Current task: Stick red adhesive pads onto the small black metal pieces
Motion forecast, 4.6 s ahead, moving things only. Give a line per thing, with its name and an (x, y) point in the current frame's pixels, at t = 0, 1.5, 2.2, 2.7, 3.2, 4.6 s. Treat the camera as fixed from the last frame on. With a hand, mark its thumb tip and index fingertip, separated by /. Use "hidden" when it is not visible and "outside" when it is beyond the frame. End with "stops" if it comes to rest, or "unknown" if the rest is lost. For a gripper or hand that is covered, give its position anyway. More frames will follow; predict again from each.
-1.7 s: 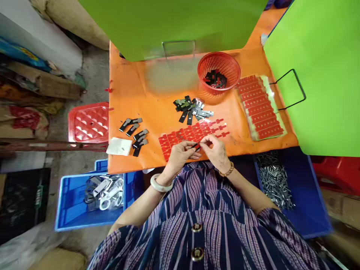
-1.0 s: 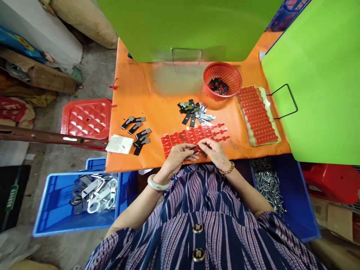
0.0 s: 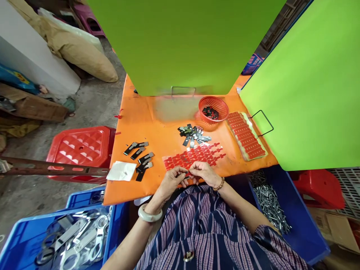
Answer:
small black metal piece: hidden (206, 136) (203, 162) (197, 157) (193, 157) (192, 158)
left hand: (189, 173)/(188, 173) (197, 167)/(199, 164) (208, 164)/(205, 165) (199, 156)/(196, 159) (195, 157)/(192, 159) (196, 158)/(192, 159)
right hand: (189, 171)/(192, 172) (209, 138)/(209, 139) (206, 162)/(206, 164) (209, 144)/(206, 144) (208, 144)/(206, 145) (205, 146)/(208, 148)

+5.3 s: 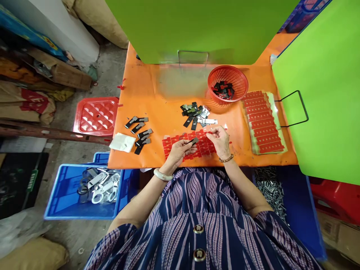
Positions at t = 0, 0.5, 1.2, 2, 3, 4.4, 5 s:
small black metal piece: (192, 142) (196, 149) (198, 150) (197, 149) (195, 148) stops
red adhesive pad: (209, 133) (204, 146) (203, 150) (202, 149) (200, 149) stops
left hand: (193, 143)/(191, 144) (199, 153)/(198, 147) (203, 155)/(202, 148) (201, 155)/(201, 147) (200, 151)/(200, 147) (197, 151)/(195, 147) (197, 150)/(195, 147)
right hand: (207, 133)/(212, 134) (204, 147)/(207, 150) (206, 150)/(208, 154) (204, 150)/(207, 152) (203, 149)/(204, 153) (201, 146)/(203, 137) (200, 145)/(201, 139)

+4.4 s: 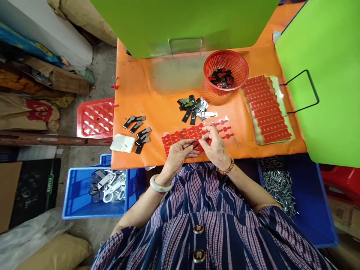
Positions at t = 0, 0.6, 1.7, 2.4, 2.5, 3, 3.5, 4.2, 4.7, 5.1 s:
small black metal piece: (211, 114) (211, 114) (211, 114) (211, 114) (211, 114) (211, 114) (211, 114) (209, 110) (197, 140) (200, 153)
red adhesive pad: (199, 141) (199, 141) (194, 143) (193, 146) (193, 145) (196, 146) hidden hidden hidden hidden
left hand: (196, 146)/(195, 142) (196, 145)/(195, 141) (192, 146)/(192, 141) (192, 146)/(192, 144) (193, 145)/(192, 144) (194, 146)/(193, 143) (191, 144)/(190, 142) (191, 144)/(190, 143) (194, 137)/(192, 138) (204, 157)/(201, 155)
right hand: (201, 140)/(202, 131) (200, 140)/(201, 133) (197, 140)/(198, 135) (194, 142)/(195, 145) (193, 142)/(195, 145) (195, 143)/(200, 144) (211, 108)/(210, 105) (212, 109)/(211, 113) (196, 138)/(197, 140) (198, 148)/(200, 149)

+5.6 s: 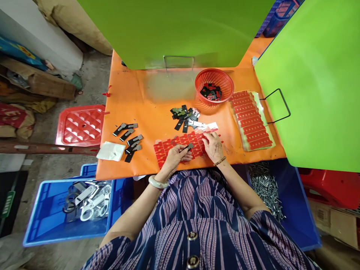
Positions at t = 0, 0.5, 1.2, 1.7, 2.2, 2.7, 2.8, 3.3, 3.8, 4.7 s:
red adhesive pad: hidden hidden hidden hidden (205, 136) (203, 138) (202, 140) (198, 148) (196, 150) (195, 150)
left hand: (189, 149)/(187, 150) (189, 150)/(187, 150) (189, 151)/(188, 151) (190, 150)/(188, 151) (190, 150)/(188, 150) (190, 149)/(187, 149) (190, 150)/(187, 148) (191, 155)/(190, 150) (193, 157)/(192, 149) (194, 156)/(193, 148)
right hand: (205, 138)/(202, 136) (205, 137)/(203, 138) (204, 139)/(202, 138) (204, 139)/(203, 134) (202, 139)/(203, 141) (201, 140)/(205, 141) (200, 142)/(204, 142) (197, 149)/(201, 149) (196, 152)/(199, 152) (194, 151)/(198, 152)

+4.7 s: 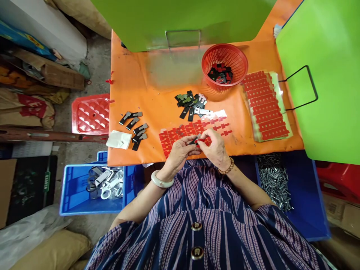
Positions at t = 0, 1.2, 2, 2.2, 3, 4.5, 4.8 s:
red adhesive pad: (200, 140) (199, 139) (196, 139) (195, 138) (197, 137) (193, 141) (191, 144)
left hand: (199, 146)/(198, 137) (199, 145)/(198, 137) (194, 139)/(194, 134) (196, 140)/(195, 136) (195, 141)/(195, 137) (193, 141)/(193, 138) (194, 142)/(192, 143)
right hand: (200, 140)/(203, 142) (199, 139)/(202, 141) (197, 139)/(197, 141) (198, 139)/(198, 141) (199, 136)/(199, 133) (192, 138)/(195, 138) (191, 140)/(195, 142)

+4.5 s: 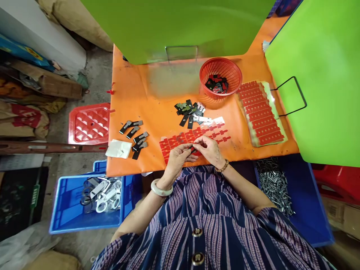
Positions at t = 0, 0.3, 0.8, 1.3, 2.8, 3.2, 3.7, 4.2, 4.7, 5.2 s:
small black metal piece: (192, 148) (190, 151) (206, 97) hidden hidden hidden hidden hidden hidden hidden
small black metal piece: (205, 120) (205, 120) (205, 120) (204, 120) (199, 146) stops
red adhesive pad: (194, 148) (193, 151) (209, 98) hidden hidden hidden hidden hidden hidden hidden
left hand: (195, 148)/(194, 145) (195, 150)/(193, 150) (187, 147)/(185, 144) (187, 149)/(185, 146) (201, 147)/(198, 149) (201, 143)/(199, 144) stops
right hand: (193, 145)/(195, 145) (192, 147)/(196, 149) (214, 101)/(216, 100) (204, 122)/(202, 120) (224, 140)/(221, 140) (220, 137)/(217, 137) (216, 145)/(214, 147) (216, 147)/(215, 150) (217, 147)/(215, 146) (215, 149)/(216, 149)

